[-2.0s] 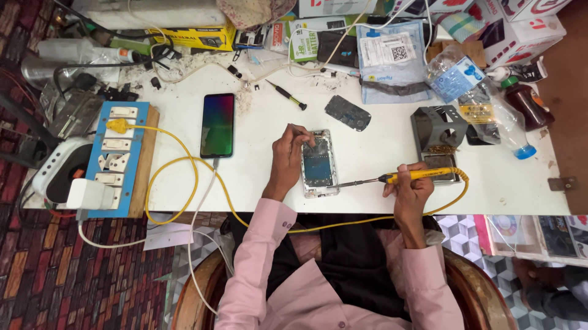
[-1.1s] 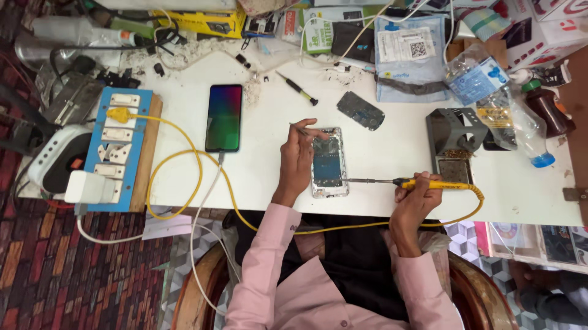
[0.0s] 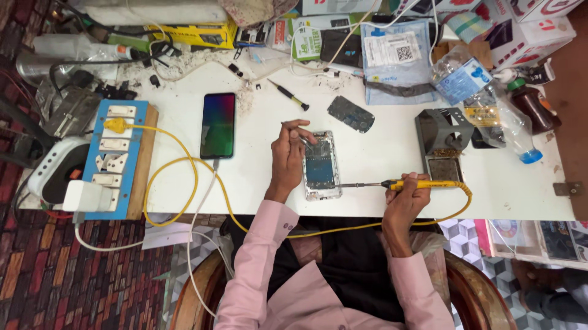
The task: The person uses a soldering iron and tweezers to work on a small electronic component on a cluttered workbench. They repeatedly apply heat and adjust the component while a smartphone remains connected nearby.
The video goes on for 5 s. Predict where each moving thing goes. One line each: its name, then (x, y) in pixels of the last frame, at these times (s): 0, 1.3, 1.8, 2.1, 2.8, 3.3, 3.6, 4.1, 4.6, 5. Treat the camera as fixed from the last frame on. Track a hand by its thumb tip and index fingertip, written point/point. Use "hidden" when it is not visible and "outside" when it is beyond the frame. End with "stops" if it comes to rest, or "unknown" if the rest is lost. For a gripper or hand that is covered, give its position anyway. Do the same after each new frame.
left hand: (294, 129)/(308, 126) (305, 133)/(310, 146) (306, 132)/(308, 146) (306, 134)/(308, 147) (306, 133)/(308, 146) (305, 131)/(308, 145) (303, 136)/(306, 149) (303, 135)/(303, 149) (289, 130)/(303, 132) (299, 135)/(307, 143)
right hand: (414, 172)/(406, 182) (415, 174)/(407, 183) (412, 172)/(404, 178) (409, 172)/(403, 178) (411, 168)/(403, 178) (411, 169)/(402, 176) (410, 172)/(402, 178) (401, 170)/(394, 177) (404, 170)/(397, 179) (408, 169)/(401, 176)

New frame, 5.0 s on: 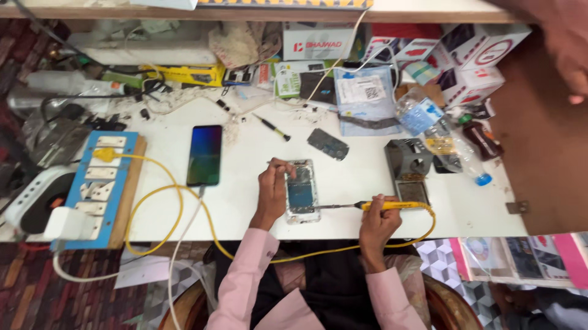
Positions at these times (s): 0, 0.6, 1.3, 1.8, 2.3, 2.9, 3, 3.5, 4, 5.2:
yellow soldering iron: (367, 205) (367, 204) (369, 204) (374, 205) (370, 203) (372, 200) (373, 200) (384, 203) stops
metal tweezers: (280, 168) (280, 168) (277, 168) (281, 167) (283, 171) (272, 174) (272, 175) (271, 155) hidden (269, 188)
opened white phone with exposed circuit board: (301, 191) (302, 192) (303, 192) (302, 191) (303, 191) (304, 189) (304, 189) (313, 183) (307, 192) (307, 193)
left hand: (283, 165)/(291, 172) (283, 166)/(290, 178) (276, 161)/(289, 173) (283, 164)/(290, 177) (284, 168)/(289, 178) (256, 164)/(271, 169) (256, 167)/(273, 172) (283, 147)/(286, 156) (288, 188)/(268, 180) (260, 179)/(271, 182)
right hand: (381, 194)/(375, 201) (379, 196)/(375, 203) (381, 191)/(374, 199) (387, 194)/(381, 202) (382, 192)/(377, 199) (384, 188)/(379, 195) (386, 187)/(381, 194) (403, 195)/(393, 200) (403, 194)/(394, 198) (397, 191)/(390, 197)

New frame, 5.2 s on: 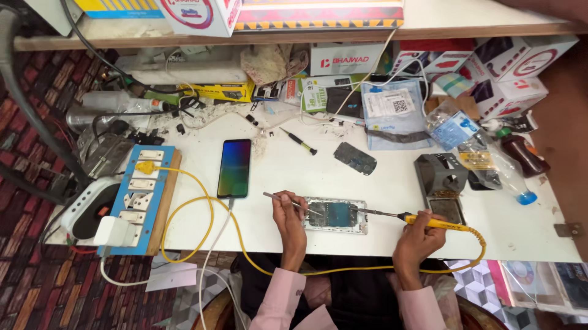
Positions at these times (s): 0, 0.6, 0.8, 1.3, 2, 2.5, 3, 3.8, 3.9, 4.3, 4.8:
right hand: (425, 210)/(418, 216) (431, 213)/(422, 219) (429, 215)/(420, 221) (430, 219)/(422, 224) (428, 219)/(419, 225) (436, 203)/(426, 216) (432, 206)/(422, 214) (429, 204)/(419, 212) stops

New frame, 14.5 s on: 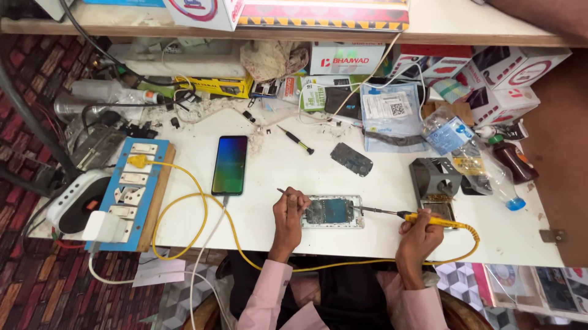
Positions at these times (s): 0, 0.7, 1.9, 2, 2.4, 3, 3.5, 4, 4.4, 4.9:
right hand: (426, 209)/(416, 214) (430, 209)/(420, 214) (439, 218)/(429, 223) (442, 216)/(429, 222) (437, 210)/(429, 221) (435, 212)/(428, 222) (438, 209)/(426, 218) (437, 213)/(426, 217) (434, 214)/(425, 219) (433, 215)/(422, 221)

